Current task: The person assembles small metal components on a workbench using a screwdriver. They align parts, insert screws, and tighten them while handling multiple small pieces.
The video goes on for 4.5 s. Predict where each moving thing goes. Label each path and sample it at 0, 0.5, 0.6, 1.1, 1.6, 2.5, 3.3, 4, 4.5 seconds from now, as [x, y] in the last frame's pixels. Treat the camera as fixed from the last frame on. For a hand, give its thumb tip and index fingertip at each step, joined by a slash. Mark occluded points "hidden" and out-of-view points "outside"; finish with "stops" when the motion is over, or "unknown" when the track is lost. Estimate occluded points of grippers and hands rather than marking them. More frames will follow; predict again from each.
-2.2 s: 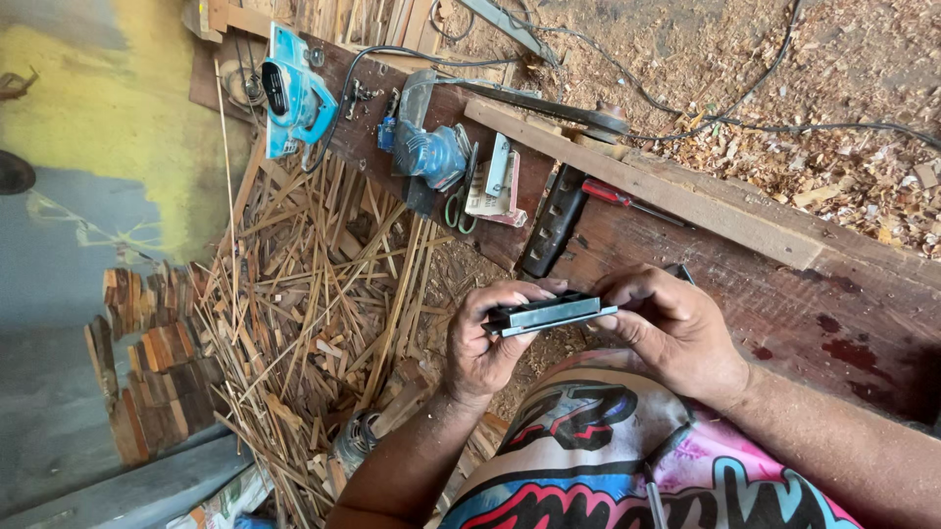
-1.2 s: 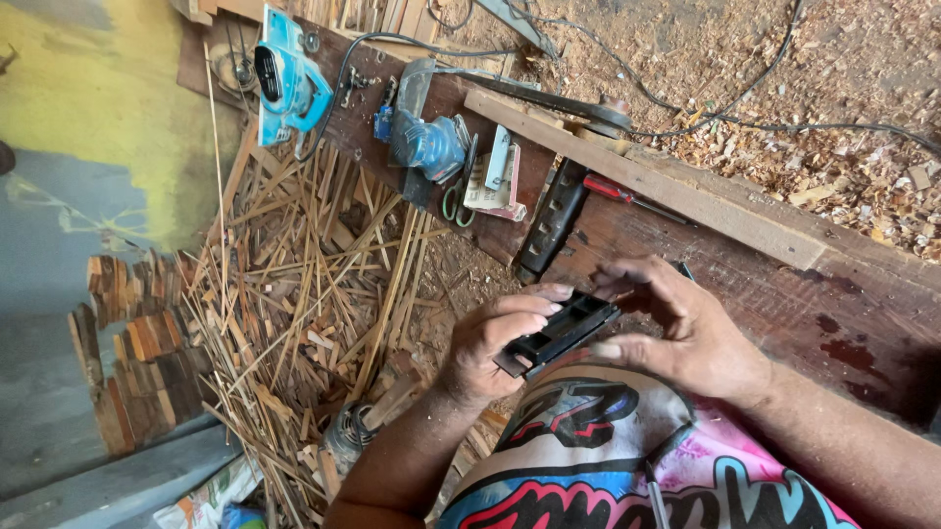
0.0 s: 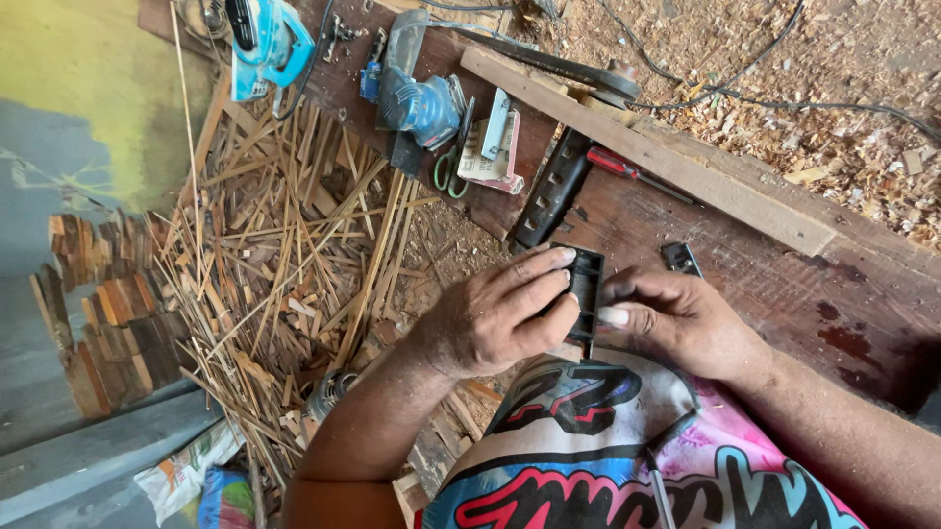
black plastic blade-setting gauge: [582, 291] [578, 282] [578, 281] [574, 279] [543, 279] [556, 277] [551, 298] [564, 307] [565, 291]
slotted metal planer blade assembly: [594, 309] [590, 307] [588, 306] [585, 302] [568, 282] [585, 284] [576, 295] [574, 320] [587, 286]
left hand: [574, 340]/[572, 301] [564, 315]/[573, 289] [562, 319]/[572, 290] [554, 305]/[560, 286] [561, 295]/[560, 264] [569, 291]/[575, 264] [562, 304]/[562, 275] [566, 328]/[555, 306] [580, 304]/[569, 264]
right hand: [612, 322]/[598, 309] [600, 362]/[608, 355] [602, 363]/[599, 350] [594, 356]/[594, 336] [601, 339]/[585, 261] [603, 343]/[605, 255] [607, 344]/[581, 273] [614, 331]/[610, 256] [629, 313]/[622, 281]

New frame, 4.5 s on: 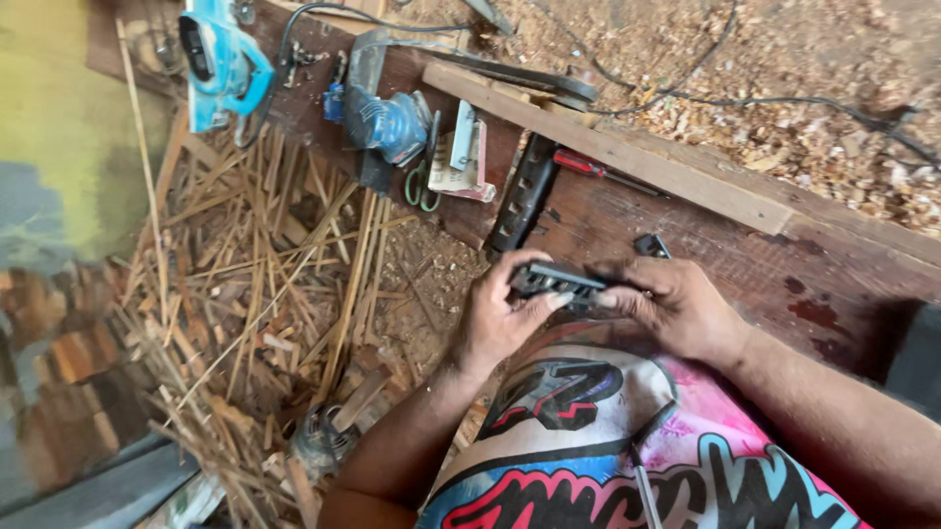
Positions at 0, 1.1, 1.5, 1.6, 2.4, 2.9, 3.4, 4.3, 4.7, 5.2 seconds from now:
black plastic blade-setting gauge: [544, 288] [561, 268] [567, 262] stops
slotted metal planer blade assembly: [565, 282] [549, 289] [483, 367] [478, 392] [479, 399] [480, 372] [479, 361] [501, 351] [444, 469] [550, 447]
left hand: [559, 300]/[545, 262] [552, 289]/[554, 277] [483, 378]/[477, 378] [478, 402]/[472, 398] [450, 428]/[455, 414] [459, 386]/[460, 378] [462, 379]/[464, 373] [502, 369]/[490, 362] [425, 500]/[417, 486] [524, 474]/[520, 451]
right hand: [607, 305]/[597, 274] [626, 304]/[632, 295] [614, 374]/[617, 331] [578, 376]/[578, 315] [623, 319]/[597, 296] [559, 387]/[528, 361] [526, 453]/[483, 424] [530, 479]/[512, 437] [717, 489]/[716, 457] [591, 466]/[607, 437]

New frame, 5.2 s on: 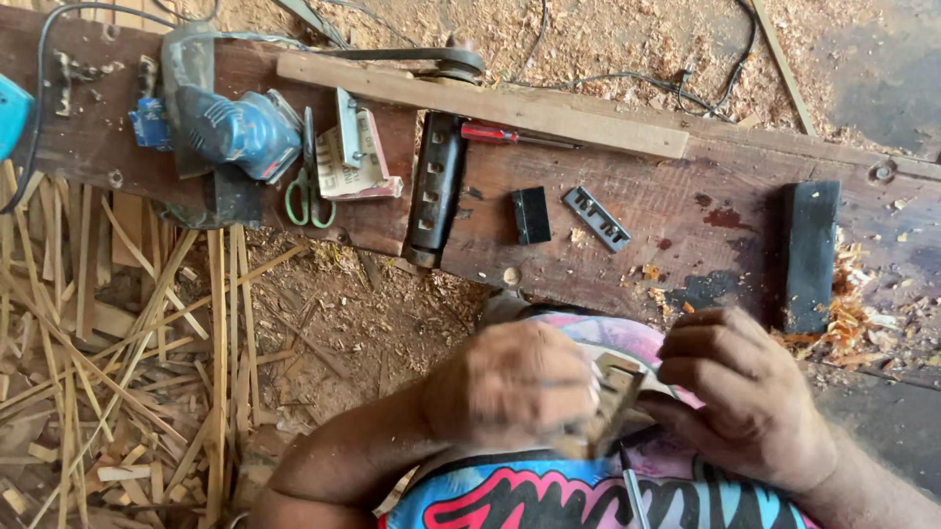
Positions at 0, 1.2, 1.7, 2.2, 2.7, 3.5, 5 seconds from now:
black plastic blade-setting gauge: [531, 215] [537, 197] [539, 197] [528, 209] [529, 235] [534, 278] [526, 358]
slotted metal planer blade assembly: [606, 404] [745, 265] [707, 270] [708, 265] [572, 231] [570, 300] [553, 368]
left hand: [602, 442]/[595, 416] [545, 216]/[514, 189] [533, 205]/[517, 169] [521, 219]/[523, 192] [526, 258]/[535, 207] [564, 299]/[560, 256] [528, 372]/[502, 368]
right hand: [639, 410]/[653, 369] [746, 286]/[738, 287] [708, 293]/[701, 293] [711, 284]/[698, 287] [593, 254]/[588, 257] [575, 382]/[593, 221] [586, 345]/[581, 265]

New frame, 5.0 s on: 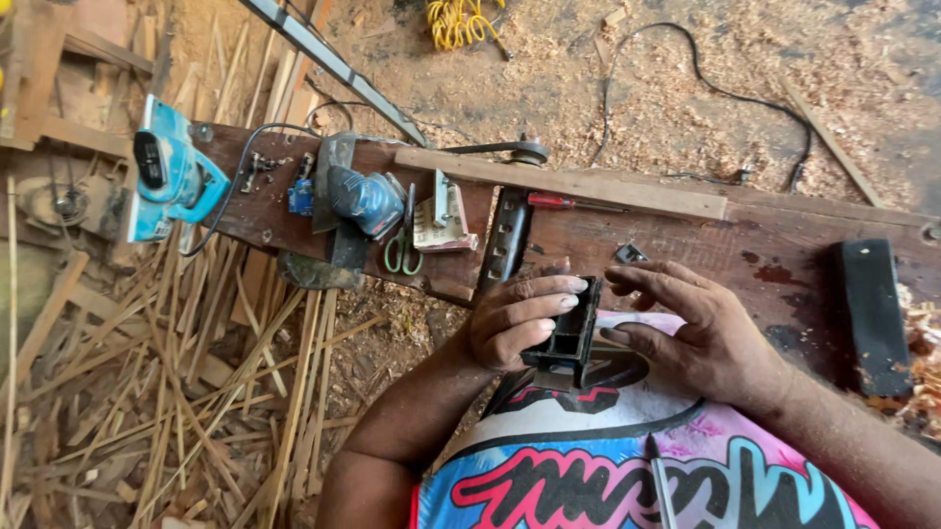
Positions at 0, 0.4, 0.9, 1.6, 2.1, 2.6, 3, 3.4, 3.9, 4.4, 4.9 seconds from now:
black plastic blade-setting gauge: [565, 326] [565, 327] [573, 354] [590, 358] [600, 355] [595, 348] [594, 350] [597, 342] [598, 328] [575, 307] [572, 333]
slotted metal planer blade assembly: [587, 335] [586, 333] [592, 362] [611, 367] [620, 360] [613, 350] [611, 351] [615, 333] [615, 321] [590, 305] [601, 333]
left hand: [567, 343]/[545, 327] [568, 352]/[538, 331] [555, 366]/[537, 358] [574, 370]/[557, 366] [585, 367]/[576, 363] [585, 359]/[573, 359] [580, 357]/[572, 362] [590, 345]/[581, 346] [588, 329]/[583, 331] [564, 316]/[559, 319] [561, 340]/[565, 349]
right hand: [620, 337]/[613, 268] [614, 348]/[602, 268] [617, 359]/[592, 289] [632, 318]/[589, 295] [637, 306]/[594, 297] [659, 347]/[632, 335] [658, 341]/[658, 315] [637, 342]/[620, 275] [631, 363]/[620, 276] [631, 370]/[601, 305] [609, 425]/[579, 245]

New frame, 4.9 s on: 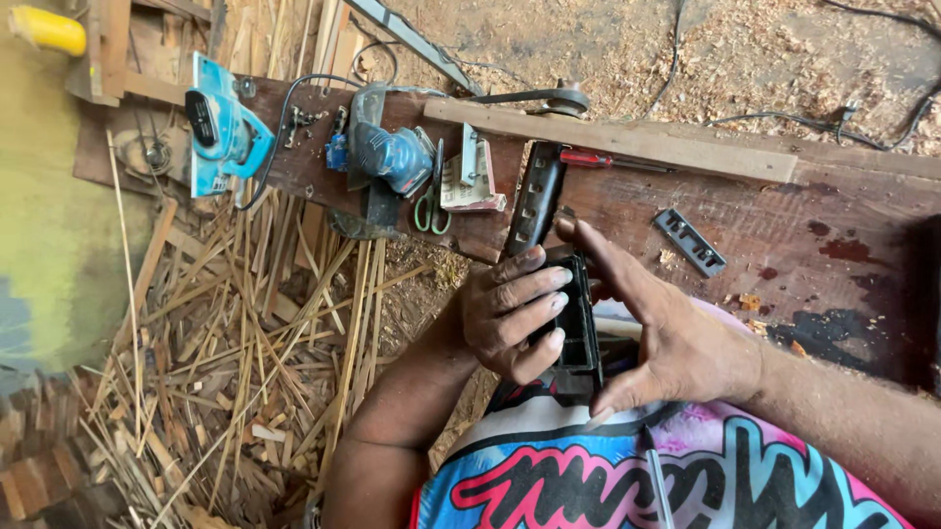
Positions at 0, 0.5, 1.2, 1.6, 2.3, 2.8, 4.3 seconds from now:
black plastic blade-setting gauge: [573, 319] [589, 318] [582, 224] [579, 234] [558, 226] stops
slotted metal planer blade assembly: [591, 331] [607, 330] [605, 230] [607, 228] [598, 217] stops
slotted metal planer blade assembly: [690, 242] [690, 242] [693, 238] [694, 235] [648, 218] [631, 258] [484, 247]
red-handled screwdriver: [607, 162] [607, 162] [607, 162] [607, 162] [607, 162] [607, 162] [720, 253]
left hand: [561, 326]/[559, 339] [571, 331]/[570, 339] [607, 230]/[594, 220] [591, 235]/[571, 199] [648, 240]/[660, 240] [622, 264]/[631, 267] [487, 245]/[490, 229]
right hand: [599, 420]/[587, 225] [618, 421]/[591, 233] [711, 273]/[732, 256] [707, 265]/[732, 249] [666, 269]/[659, 255] [649, 275]/[649, 279] [722, 262]/[732, 227]

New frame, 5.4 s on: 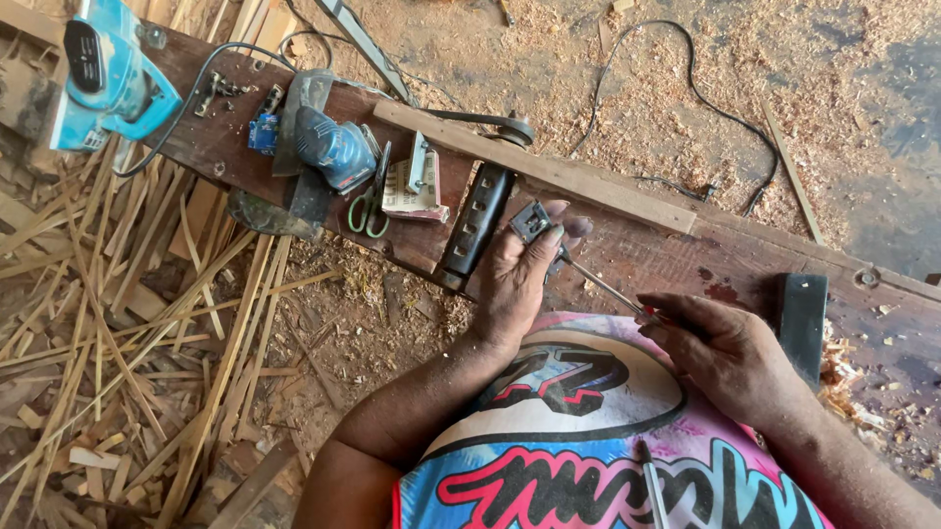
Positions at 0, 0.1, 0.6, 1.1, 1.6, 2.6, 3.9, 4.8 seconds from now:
slotted metal planer blade assembly: [538, 235] [538, 236] [549, 232] [549, 232] [537, 209] [537, 226] [554, 242] [552, 234]
red-handled screwdriver: [644, 312] [641, 312] [637, 311] [629, 305] [610, 269] [618, 267] [628, 242] [625, 271]
left hand: [554, 232]/[567, 209] [555, 234]/[566, 209] [561, 239]/[571, 211] [563, 236]/[573, 209] [548, 212]/[562, 198] [540, 232]/[549, 195] [564, 241]/[569, 217] [561, 248]/[560, 223]
right hand: [662, 333]/[649, 305] [664, 335]/[646, 304] [669, 316]/[642, 308] [654, 306]/[627, 299] [620, 296]/[610, 269] [648, 291]/[678, 258] [664, 263]/[679, 249] [659, 311]/[647, 274]

